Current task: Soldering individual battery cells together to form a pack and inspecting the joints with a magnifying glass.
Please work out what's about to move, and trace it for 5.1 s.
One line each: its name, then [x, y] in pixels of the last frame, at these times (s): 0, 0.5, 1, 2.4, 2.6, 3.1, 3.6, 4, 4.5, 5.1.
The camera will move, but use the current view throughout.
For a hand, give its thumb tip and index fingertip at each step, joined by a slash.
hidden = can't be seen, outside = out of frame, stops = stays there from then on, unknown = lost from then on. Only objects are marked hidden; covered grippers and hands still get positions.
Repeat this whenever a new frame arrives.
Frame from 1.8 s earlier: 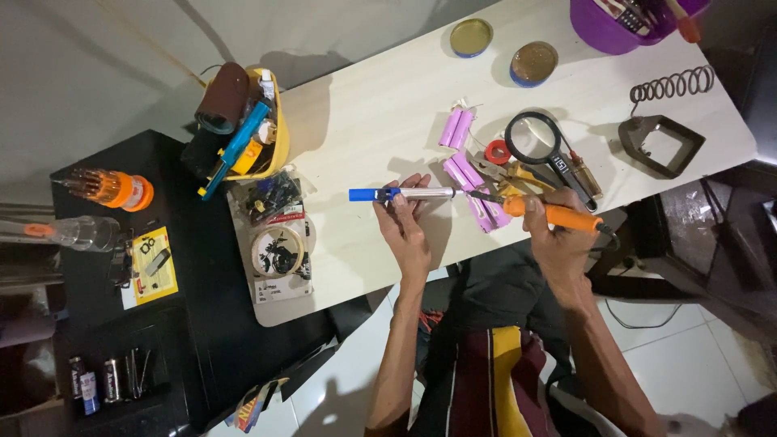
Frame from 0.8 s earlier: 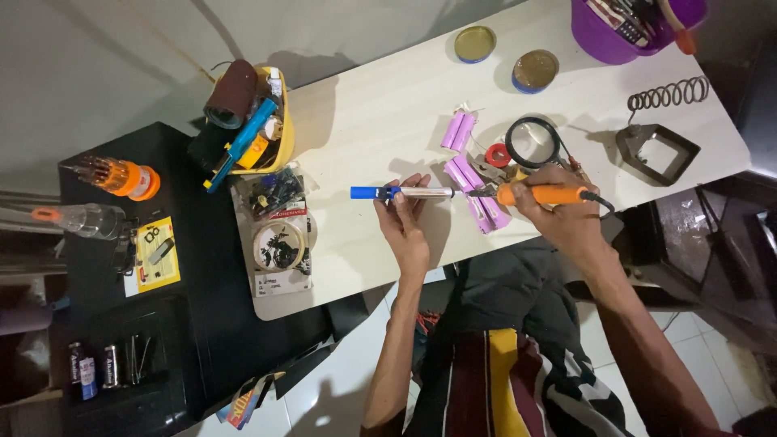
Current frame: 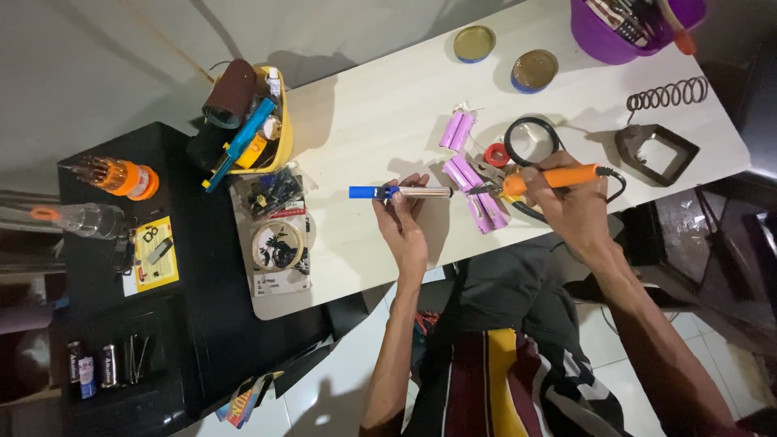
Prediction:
orange soldering iron: [538, 181] [535, 179] [536, 177] [517, 173] [517, 168] [523, 161] [529, 165] [535, 188] [531, 230] [535, 231]
right hand: [523, 174]/[532, 169] [518, 171]/[528, 173] [521, 171]/[527, 171] [517, 160]/[530, 158] [512, 160]/[525, 158] [504, 167]/[515, 165] [502, 179]/[511, 171] [509, 191]/[515, 179] [507, 226]/[507, 215] [521, 236]/[518, 216]

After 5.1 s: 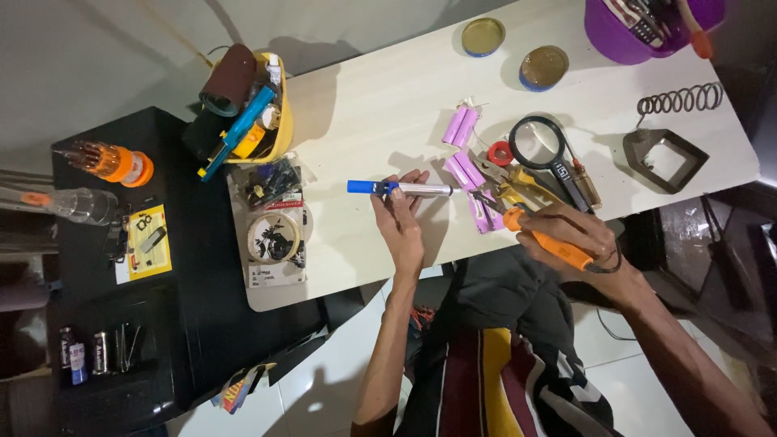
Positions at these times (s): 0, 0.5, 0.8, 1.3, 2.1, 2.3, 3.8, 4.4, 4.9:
orange soldering iron: [537, 235] [536, 234] [540, 229] [544, 202] [544, 220] [549, 201] stops
right hand: [522, 240]/[520, 220] [522, 233]/[524, 215] [518, 225]/[519, 214] [527, 200]/[533, 194] [524, 217]/[523, 210] [532, 200]/[535, 195] [531, 190]/[536, 191] [537, 189]/[541, 186] [538, 189]/[541, 186]

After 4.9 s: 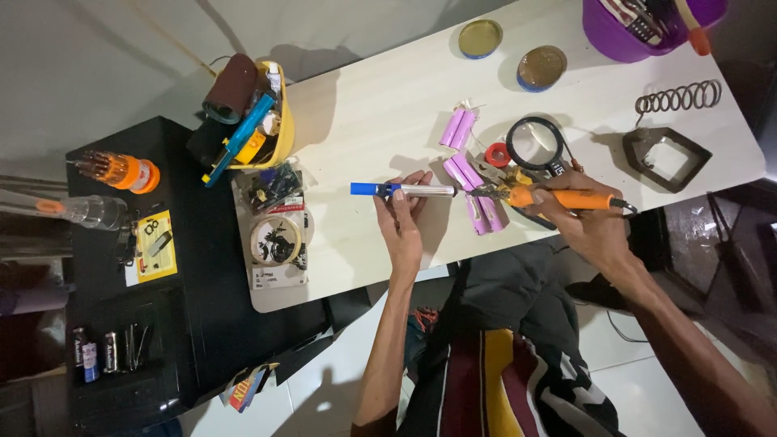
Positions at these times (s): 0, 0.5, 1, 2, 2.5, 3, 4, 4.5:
blue and silver desoldering pump: [403, 189] [402, 190] [349, 217] [339, 178] [389, 187] [386, 185] [393, 180] [396, 181]
orange soldering iron: [548, 198] [551, 197] [592, 216] [580, 209] [552, 211] [548, 208] [545, 219] [540, 218]
left hand: [397, 192]/[401, 178] [396, 190]/[398, 179] [292, 217]/[348, 229] [307, 168]/[324, 158] [373, 180]/[381, 172] [375, 180]/[380, 170] [387, 178]/[384, 169] [389, 179]/[387, 169]
right hand: [531, 190]/[535, 187] [533, 192]/[536, 187] [597, 207]/[600, 208] [577, 199]/[575, 207] [539, 207]/[541, 200] [535, 205]/[536, 202] [529, 218]/[533, 204] [524, 218]/[529, 204]

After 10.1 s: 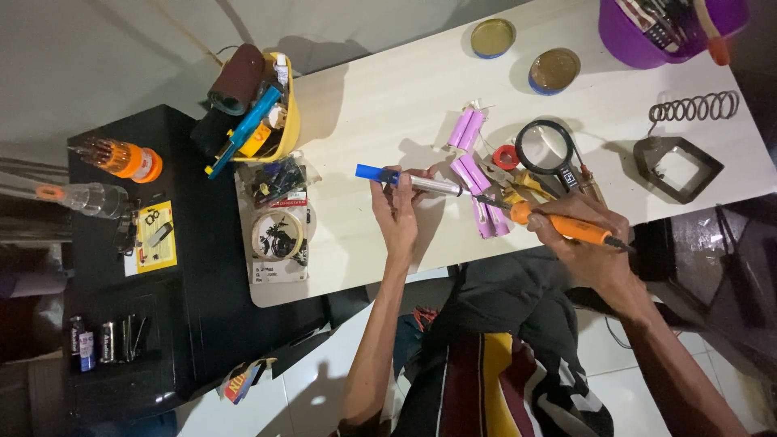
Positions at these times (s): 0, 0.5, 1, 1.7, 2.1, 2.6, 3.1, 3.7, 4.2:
blue and silver desoldering pump: [409, 181] [411, 181] [412, 181] [384, 191] [378, 195] [389, 197] stops
orange soldering iron: [549, 222] [550, 221] [552, 218] [608, 233] [665, 247] outside outside outside outside
left hand: [409, 170]/[402, 163] [409, 173]/[400, 165] [410, 172]/[404, 165] [389, 176]/[383, 170] [390, 194]/[377, 170] [502, 233]/[477, 227] [495, 228]/[473, 226] [483, 233]/[467, 224] [451, 210]/[463, 199]
right hand: [534, 214]/[539, 215] [534, 211]/[537, 211] [530, 209]/[538, 209] [600, 230]/[598, 235] [666, 237]/[647, 235] outside outside outside/[774, 129] [743, 158]/[739, 151]

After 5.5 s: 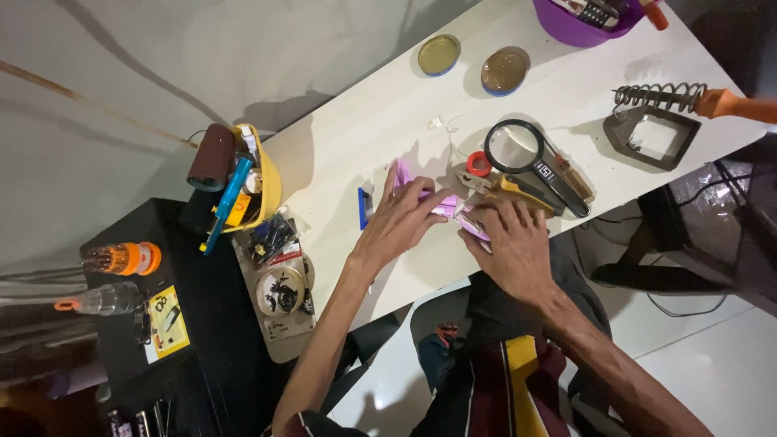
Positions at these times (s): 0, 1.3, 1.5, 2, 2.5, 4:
pack of linked pink battery cells: [442, 204] [459, 233] [461, 236] [461, 240] [465, 244] [461, 258]
left hand: [446, 218]/[447, 195] [454, 243]/[455, 204] [456, 248]/[455, 207] [462, 256]/[458, 217] [461, 258]/[453, 222] [460, 268]/[435, 244]
right hand: [465, 231]/[471, 214] [477, 247]/[490, 238] [478, 252]/[491, 243] [477, 255]/[493, 239] [486, 260]/[504, 258] [474, 276]/[508, 259]

